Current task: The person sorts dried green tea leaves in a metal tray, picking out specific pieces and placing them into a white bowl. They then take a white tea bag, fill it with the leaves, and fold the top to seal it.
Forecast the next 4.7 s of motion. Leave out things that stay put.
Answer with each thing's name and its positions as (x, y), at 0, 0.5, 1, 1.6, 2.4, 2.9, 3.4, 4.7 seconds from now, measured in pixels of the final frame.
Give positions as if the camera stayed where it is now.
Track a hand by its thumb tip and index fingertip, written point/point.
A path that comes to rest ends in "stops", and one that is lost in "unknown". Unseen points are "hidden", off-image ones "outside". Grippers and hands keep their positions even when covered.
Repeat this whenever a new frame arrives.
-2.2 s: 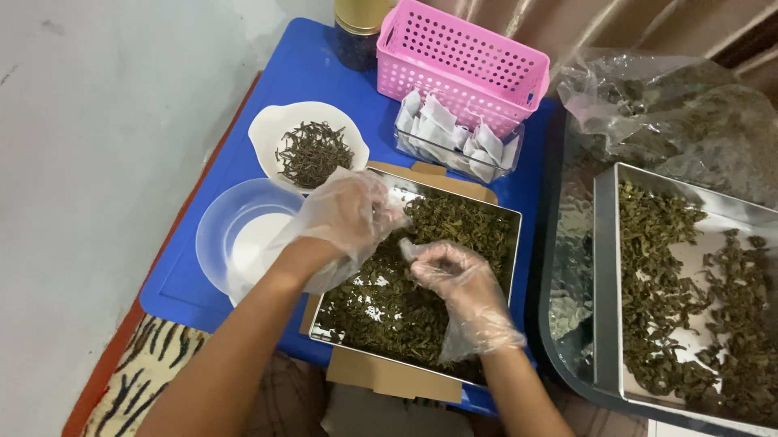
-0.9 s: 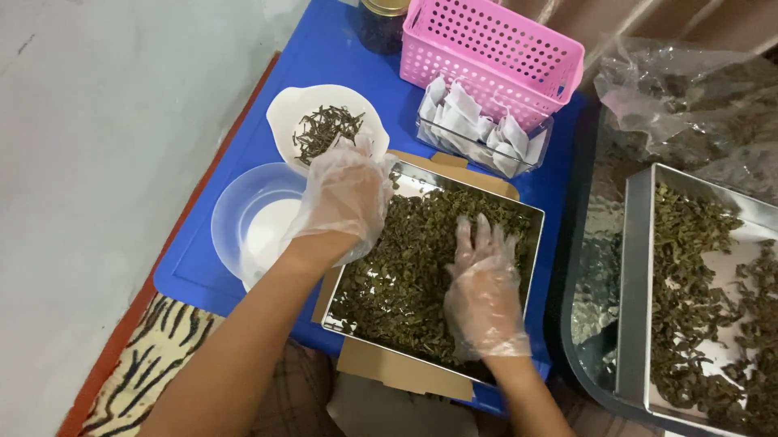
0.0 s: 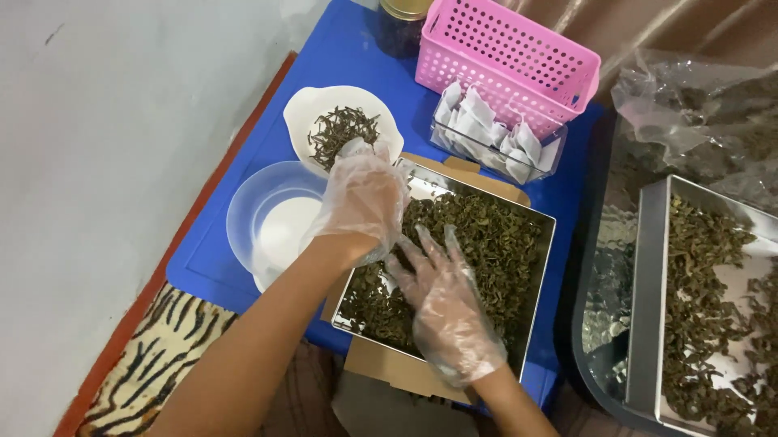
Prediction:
left hand: (396, 176)/(389, 190) (393, 165)/(388, 176) (389, 153)/(386, 159) (343, 104)/(341, 103) (390, 170)/(393, 149) (392, 198)/(424, 175) (406, 210)/(431, 186) (413, 213)/(422, 189)
right hand: (388, 301)/(378, 254) (410, 259)/(403, 236) (415, 260)/(409, 260) (399, 190)/(405, 194) (436, 250)/(434, 219) (400, 254)/(391, 243) (400, 274)/(397, 286) (452, 248)/(453, 247)

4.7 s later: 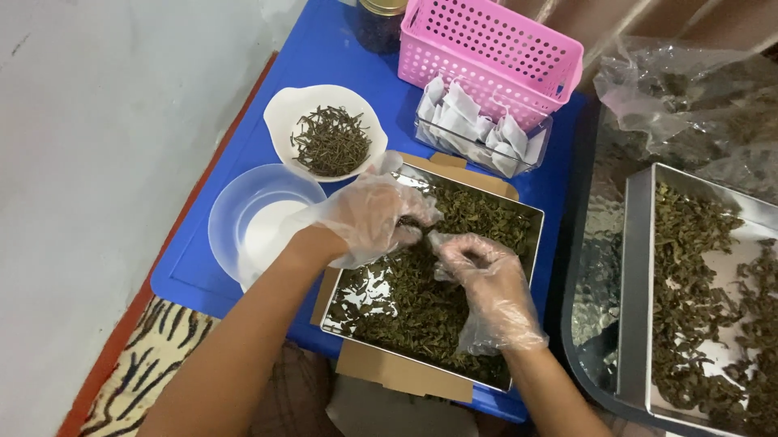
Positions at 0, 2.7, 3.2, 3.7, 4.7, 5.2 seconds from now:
left hand: (396, 213)/(405, 188) (377, 191)/(390, 189) (413, 258)/(463, 227) (435, 230)/(441, 229) (410, 238)/(410, 251) (415, 247)/(398, 240)
right hand: (435, 247)/(437, 246) (450, 293)/(410, 245) (499, 314)/(475, 254) (469, 299)/(455, 267) (495, 273)/(484, 262) (468, 267)/(457, 272)

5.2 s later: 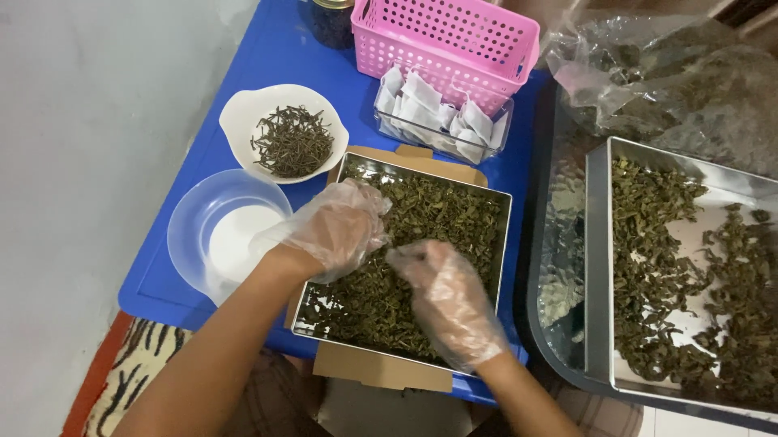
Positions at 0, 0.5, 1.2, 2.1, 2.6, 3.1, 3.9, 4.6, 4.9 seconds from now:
dried tea stem: hidden hidden hidden (398, 259) (413, 249) hidden hidden hidden hidden
left hand: (377, 242)/(362, 236) (366, 241)/(358, 241) (405, 249)/(383, 250) (386, 248)/(362, 250) (401, 247)/(399, 221) (384, 245)/(372, 247) (383, 258)/(380, 239) (373, 245)/(350, 246) (367, 248)/(356, 242)
right hand: (424, 258)/(415, 264) (399, 258)/(398, 270) (429, 245)/(426, 243) (400, 271)/(400, 258) (419, 258)/(419, 254) (442, 264)/(433, 266) (409, 273)/(407, 266) (390, 297)/(393, 299) (400, 308)/(396, 311)

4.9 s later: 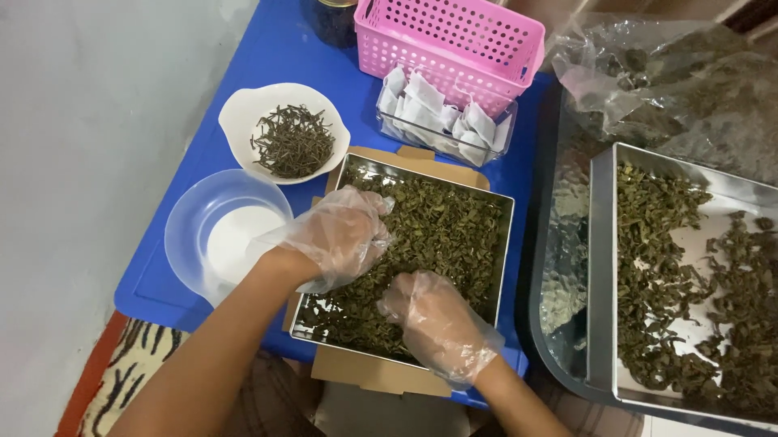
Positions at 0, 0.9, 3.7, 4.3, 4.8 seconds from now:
left hand: (368, 250)/(357, 244) (384, 253)/(380, 249) (400, 251)/(386, 249) (416, 234)/(412, 228) (421, 238)/(417, 234)
right hand: (401, 311)/(396, 315) (389, 306)/(387, 312) (446, 237)/(449, 242) (453, 236)/(447, 233) (445, 246)/(454, 242)

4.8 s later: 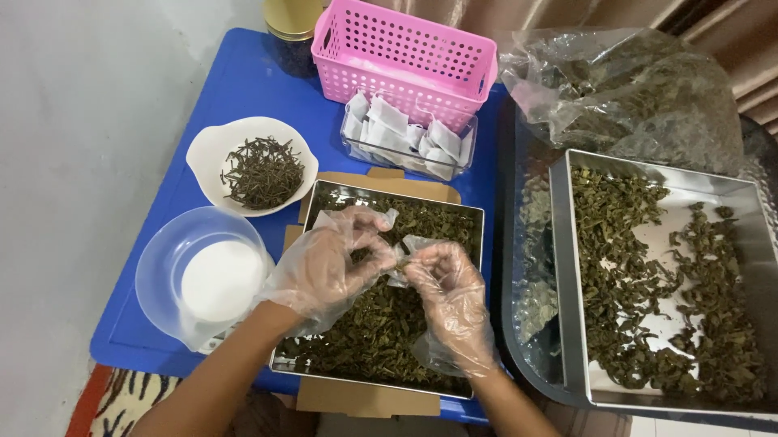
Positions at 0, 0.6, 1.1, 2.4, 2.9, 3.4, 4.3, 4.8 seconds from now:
left hand: (385, 262)/(383, 257) (336, 212)/(368, 212) (341, 215)/(353, 216) (331, 261)/(383, 225) (355, 283)/(375, 250) (336, 205)/(331, 207) (342, 184)/(342, 184) (359, 204)/(340, 215)
right hand: (408, 268)/(417, 264) (407, 269)/(404, 260) (394, 280)/(401, 284) (378, 313)/(399, 267) (425, 279)/(410, 232) (403, 305)/(414, 254) (410, 304)/(392, 262) (402, 302)/(392, 260)

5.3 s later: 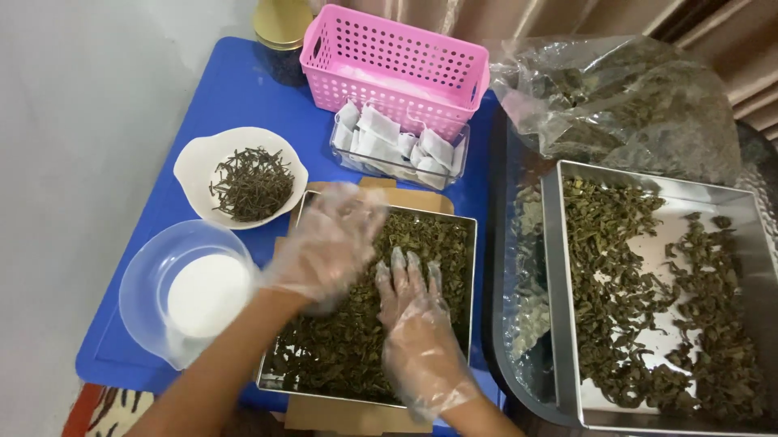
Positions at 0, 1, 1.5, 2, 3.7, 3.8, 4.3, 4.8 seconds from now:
left hand: (346, 262)/(382, 216) (354, 254)/(369, 223) (313, 201)/(351, 187) (303, 211)/(351, 202) (350, 259)/(379, 226) (350, 258)/(380, 226) (329, 251)/(369, 222) (387, 265)/(385, 249)
right hand: (394, 303)/(384, 266) (415, 283)/(439, 240) (457, 244)/(453, 267) (423, 244)/(439, 254) (416, 266)/(428, 249) (436, 234)/(452, 242) (442, 254)/(452, 267) (391, 266)/(392, 265)

